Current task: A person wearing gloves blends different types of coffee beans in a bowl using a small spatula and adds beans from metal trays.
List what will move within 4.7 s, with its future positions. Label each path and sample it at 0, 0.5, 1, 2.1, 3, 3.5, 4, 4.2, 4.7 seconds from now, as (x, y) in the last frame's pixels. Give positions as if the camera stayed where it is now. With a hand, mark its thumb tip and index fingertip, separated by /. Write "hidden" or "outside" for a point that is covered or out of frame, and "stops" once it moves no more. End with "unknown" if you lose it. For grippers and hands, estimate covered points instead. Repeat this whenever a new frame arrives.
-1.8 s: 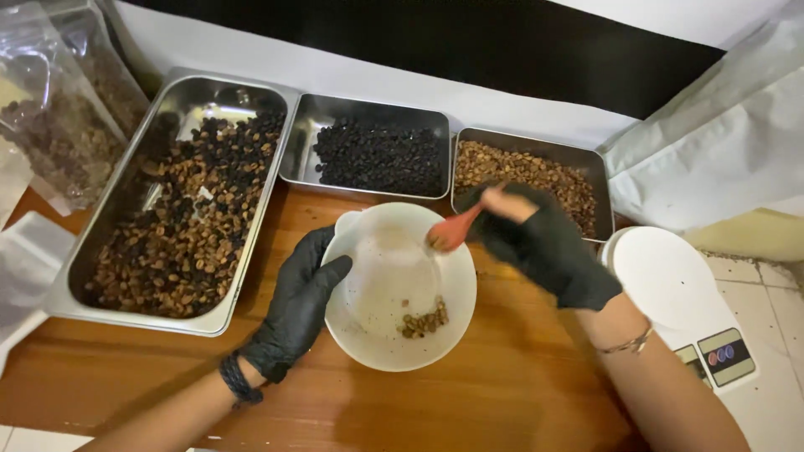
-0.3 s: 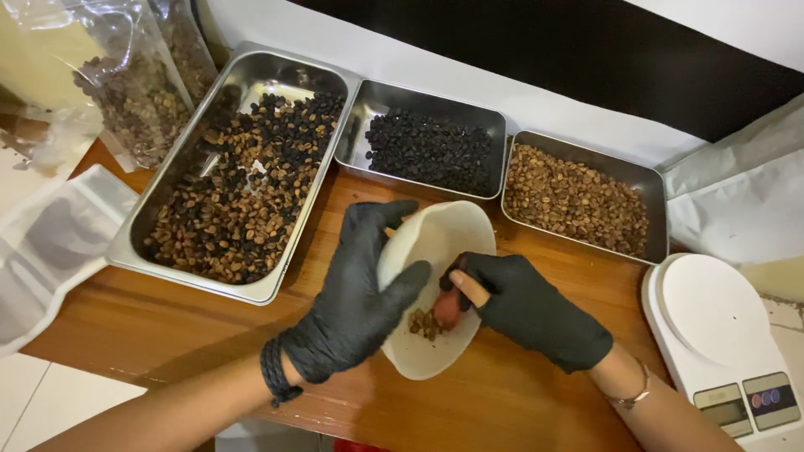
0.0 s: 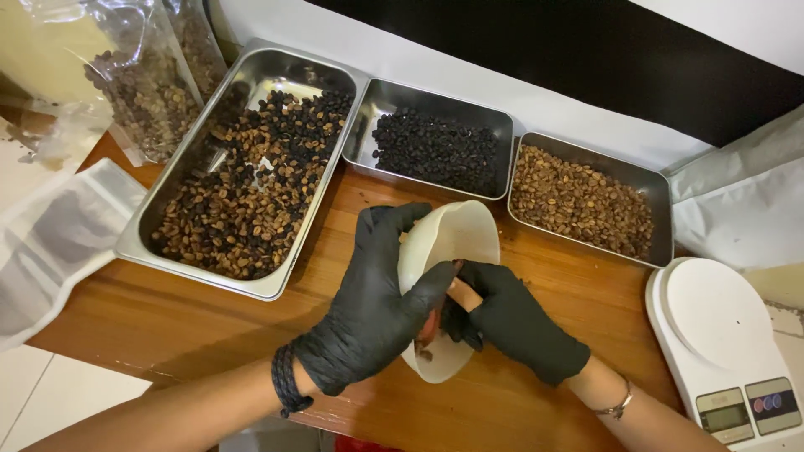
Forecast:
white plastic bowl: (448, 289) (438, 280) (439, 291) (441, 297) (430, 288) (427, 288) (433, 298) stops
small red spoon: (432, 319) (503, 251) (546, 209) (419, 333) (587, 181) (423, 318) (415, 335) stops
left hand: (449, 265)/(428, 215) (390, 235)/(397, 208) (393, 247)/(405, 225) (440, 273)/(428, 223) (388, 240)/(400, 222) (390, 231)/(398, 221) (394, 238)/(404, 232) stops
right hand: (442, 274)/(445, 309) (522, 213)/(497, 270) (566, 182)/(583, 221) (440, 283)/(442, 317) (609, 172)/(613, 182) (432, 316)/(433, 319) (448, 371)/(442, 372) (449, 398)/(433, 387) (446, 388)/(447, 387)

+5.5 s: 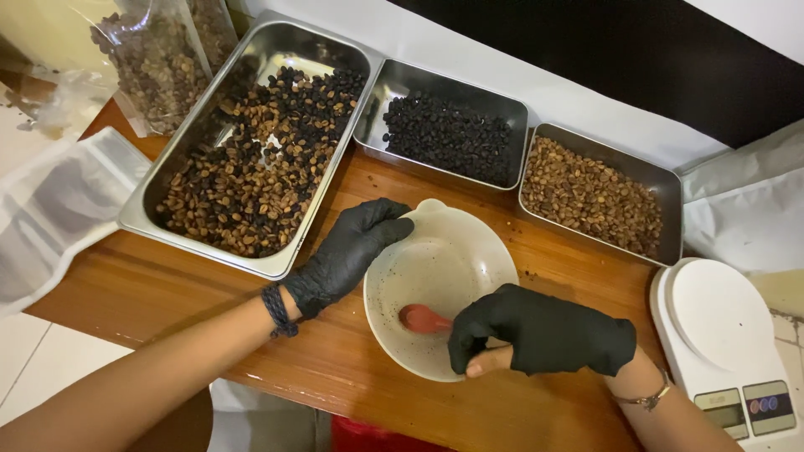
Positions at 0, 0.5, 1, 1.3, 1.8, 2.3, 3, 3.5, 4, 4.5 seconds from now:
white plastic bowl: (440, 291) (441, 290) (438, 291) (438, 290) (443, 291) (443, 289) (396, 278) (388, 280) (390, 286) (408, 286)
small red spoon: (432, 320) (432, 320) (432, 320) (432, 320) (432, 320) (422, 333) (408, 279) stops
left hand: (409, 224)/(420, 221) (409, 225)/(418, 226) (409, 228)/(418, 227) (410, 227)/(416, 227) (408, 228)/(413, 232) (409, 227)/(420, 230) (346, 263)/(355, 244) (343, 266)/(365, 239) (337, 265)/(355, 218) (356, 263)/(354, 203)
right hand: (461, 372)/(465, 374) (600, 170)/(601, 179) (465, 310)/(459, 299) (454, 320)/(460, 323) (604, 189)/(598, 185) (451, 351)/(432, 339) (395, 203)/(389, 201) (238, 139)/(274, 116) (190, 227)/(193, 160) (236, 208)/(233, 187)

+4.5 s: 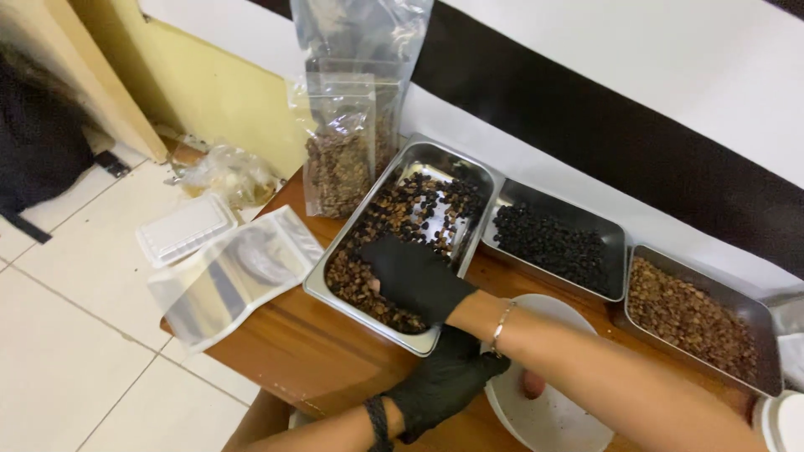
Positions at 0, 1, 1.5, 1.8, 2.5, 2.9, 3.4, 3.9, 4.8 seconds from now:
white plastic bowl: (548, 380) (551, 392) (550, 379) (549, 384) (562, 390) (550, 385) (556, 394) (561, 401) (585, 410)
left hand: (503, 352)/(491, 296) (507, 340)/(512, 324) (519, 326)/(509, 309) (512, 327)/(511, 311) (515, 321)/(526, 320) (497, 329)/(512, 324) (505, 332)/(523, 319) (509, 330)/(525, 316) (553, 343)/(560, 335)
right hand: (373, 283)/(370, 264) (544, 321)/(548, 332) (526, 347)/(520, 332) (551, 343)/(538, 335) (512, 309)/(501, 289) (369, 309)/(348, 267) (391, 250)/(388, 255) (503, 286)/(502, 300) (632, 388)/(604, 370)

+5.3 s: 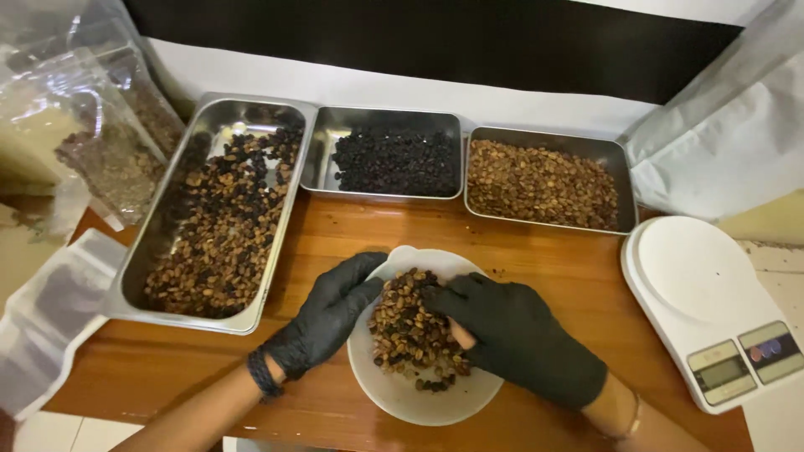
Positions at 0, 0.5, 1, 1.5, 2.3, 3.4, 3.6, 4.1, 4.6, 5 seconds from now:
small red spoon: hidden hidden (376, 335) (404, 297) (398, 306) (412, 284) (487, 193) (418, 288) (398, 321) (405, 305)
left hand: (379, 281)/(393, 256) (378, 282)/(393, 267) (374, 279)/(389, 264) (374, 281)/(391, 272) (373, 287)/(391, 279) (377, 281)/(391, 276) (377, 278)/(391, 271) (376, 279)/(390, 286) (373, 282)/(378, 293) (378, 280)/(389, 276)
right hand: (459, 323)/(430, 300) (471, 337)/(443, 318) (385, 326)/(380, 320) (410, 275)/(404, 283) (408, 276)/(405, 283) (426, 254)/(424, 242) (488, 177)/(486, 169) (423, 261)/(414, 275) (404, 293)/(416, 315) (431, 248)/(418, 289)

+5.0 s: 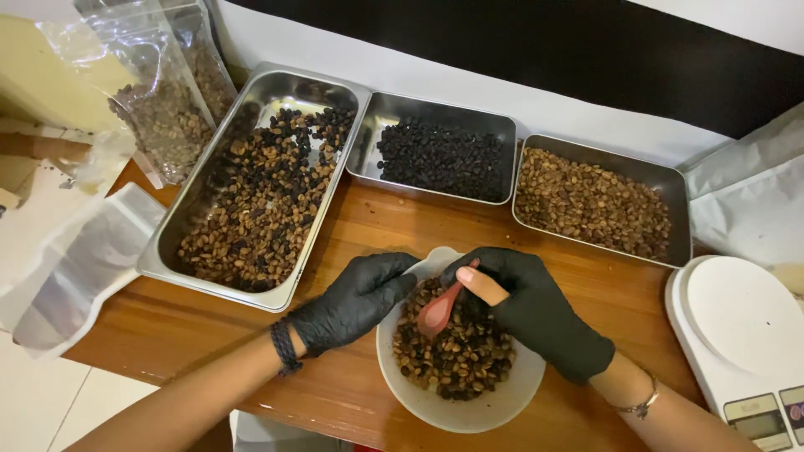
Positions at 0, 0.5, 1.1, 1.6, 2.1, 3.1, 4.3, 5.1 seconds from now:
small red spoon: (442, 306) (433, 321) (438, 312) (434, 325) (431, 331) (461, 295) (428, 326) (508, 254)
left hand: (414, 276)/(424, 273) (415, 273)/(425, 274) (415, 274)/(426, 270) (417, 273)/(425, 279) (409, 276)/(421, 279) (418, 273)/(428, 279) (415, 273)/(411, 291) (415, 274)/(425, 270)
right hand: (478, 252)/(457, 292) (443, 285)/(452, 316) (465, 276)/(445, 301) (460, 275)/(450, 306) (440, 300)/(444, 329) (479, 258)/(469, 274) (440, 302)/(449, 322) (541, 206)/(532, 219)

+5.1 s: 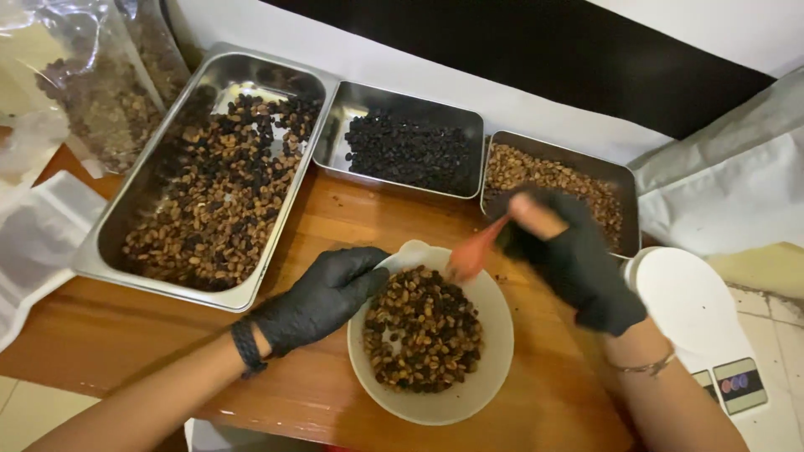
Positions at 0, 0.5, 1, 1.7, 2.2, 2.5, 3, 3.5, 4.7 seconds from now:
small red spoon: (477, 247) (514, 200) (397, 344) (408, 338) (408, 336) (413, 327) (548, 176) (428, 327) (415, 316)
left hand: (386, 269)/(395, 264) (386, 269)/(391, 280) (380, 269)/(388, 279) (384, 268)/(394, 267) (384, 266)/(396, 263) (384, 267)/(392, 264) (384, 270)/(390, 282) stops
right hand: (509, 200)/(500, 213) (552, 173)/(549, 203) (401, 314)/(412, 336) (411, 290)/(426, 318) (417, 293)/(427, 318) (416, 279)/(423, 303) (573, 156)/(572, 177) (419, 290)/(432, 319) (418, 289)/(419, 321)

